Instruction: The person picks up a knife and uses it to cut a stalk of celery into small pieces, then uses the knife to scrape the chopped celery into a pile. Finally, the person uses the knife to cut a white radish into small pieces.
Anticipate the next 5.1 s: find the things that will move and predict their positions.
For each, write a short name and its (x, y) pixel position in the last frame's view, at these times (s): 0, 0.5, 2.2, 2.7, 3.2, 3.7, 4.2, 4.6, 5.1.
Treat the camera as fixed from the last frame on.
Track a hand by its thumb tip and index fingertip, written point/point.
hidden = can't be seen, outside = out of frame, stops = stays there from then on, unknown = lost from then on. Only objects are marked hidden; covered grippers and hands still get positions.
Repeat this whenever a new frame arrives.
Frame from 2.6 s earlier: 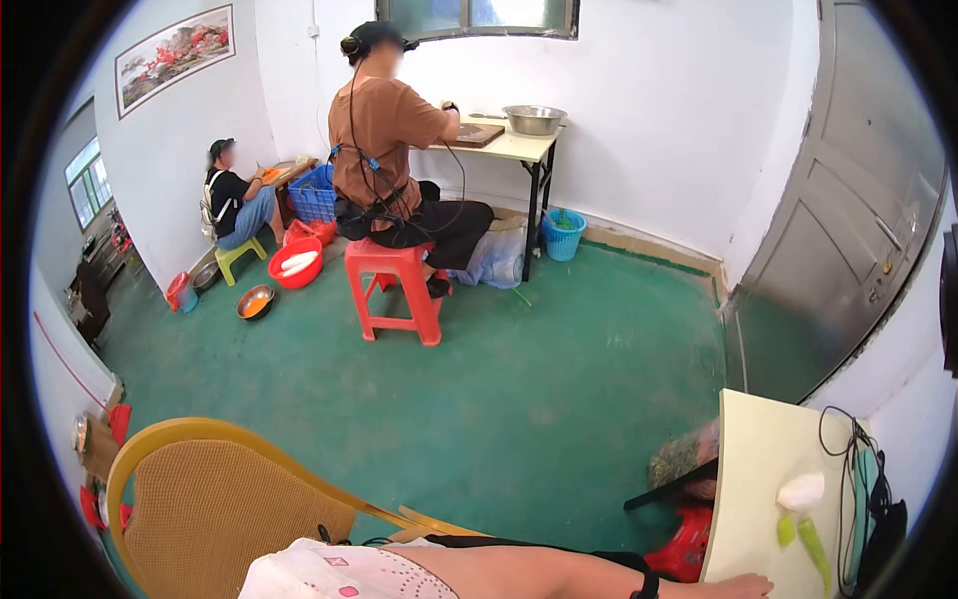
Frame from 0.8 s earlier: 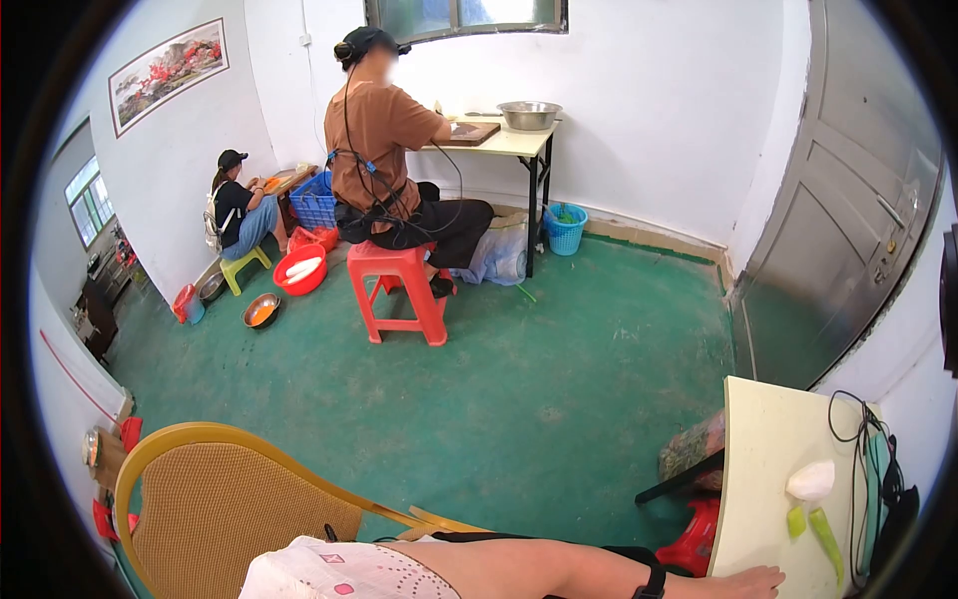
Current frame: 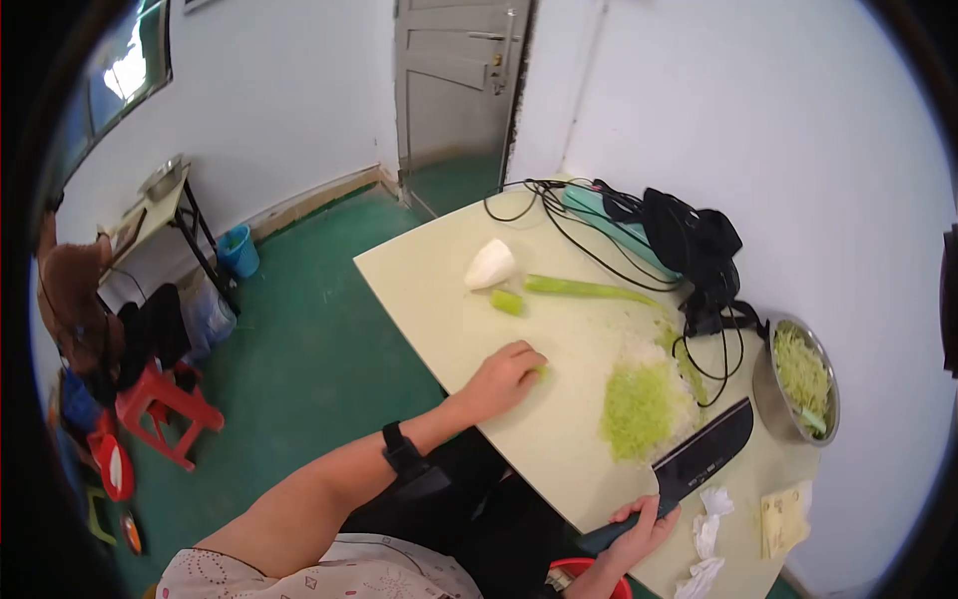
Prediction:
black kitchen knife: (690, 466) (695, 461) (613, 399) (606, 396) (599, 393) (592, 390) (598, 416) (584, 416) (583, 420)
small green celery piece: (539, 370) (541, 371) (559, 402) hidden hidden hidden (574, 409) (571, 412) (569, 416)
left hand: (534, 372)/(543, 363) (540, 385)/(550, 360) (549, 416)/(564, 394) unknown
right hand: (659, 495)/(656, 500) (669, 496)/(660, 503) (623, 441)/(632, 443) unknown

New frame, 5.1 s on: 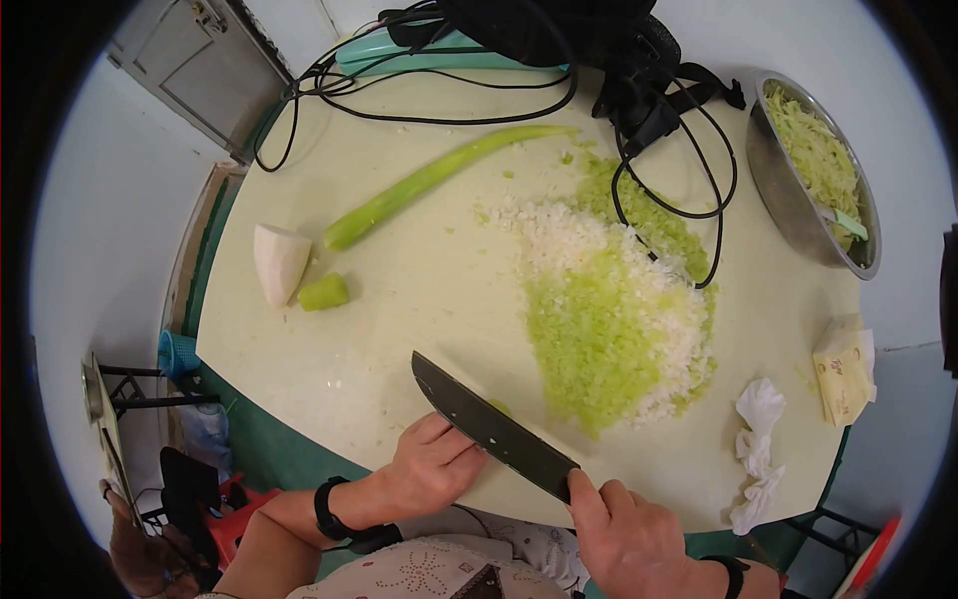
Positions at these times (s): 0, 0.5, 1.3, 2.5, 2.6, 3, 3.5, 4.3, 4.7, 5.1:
black kitchen knife: (509, 440) (497, 424) (499, 426) (497, 431) (490, 426) (505, 447) (504, 447) (498, 445) (495, 439) (483, 434)
right hand: (594, 517)/(582, 470) (575, 501)/(575, 473) (577, 501)/(578, 481) (577, 505)/(575, 485) (571, 502)/(572, 484) (585, 520)/(584, 497) (583, 518)/(587, 505) (576, 513)/(580, 502) (568, 510)/(576, 502) (552, 503)/(564, 499)

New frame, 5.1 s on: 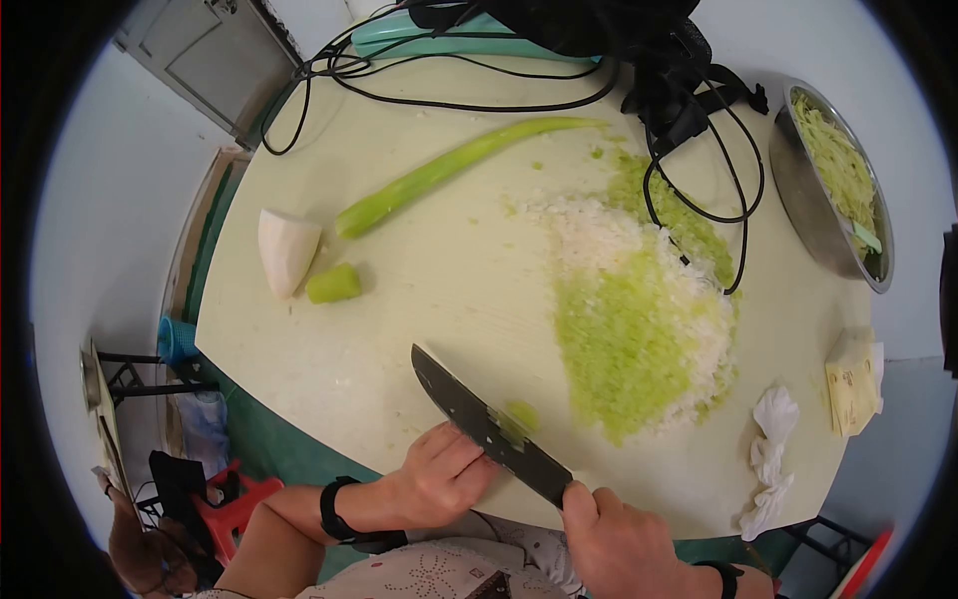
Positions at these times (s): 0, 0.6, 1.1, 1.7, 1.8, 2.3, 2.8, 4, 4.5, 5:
black kitchen knife: (504, 440) (517, 455) (520, 458) (529, 467) (527, 464) (523, 455) (515, 454) (593, 435) (579, 449) (553, 445)
small green celery piece: (516, 419) (516, 422) (517, 423) (517, 422) (518, 422) (520, 423) (518, 424) (521, 441) (495, 425) hidden
left hand: (484, 463)/(494, 447) (484, 464)/(494, 446) (482, 463)/(492, 446) (482, 464)/(491, 450) (482, 465)/(491, 449) (480, 463)/(491, 444) (482, 463)/(489, 447) (504, 431)/(502, 414) (481, 408)/(488, 383) (486, 400)/(533, 410)
right hand: (574, 511)/(588, 508) (582, 530)/(604, 527) (592, 529)/(607, 524) (601, 540)/(613, 535) (600, 539)/(613, 536) (578, 533)/(603, 530) (586, 528)/(599, 529) (606, 513)/(627, 502) (596, 518)/(595, 512) (593, 511)/(572, 498)

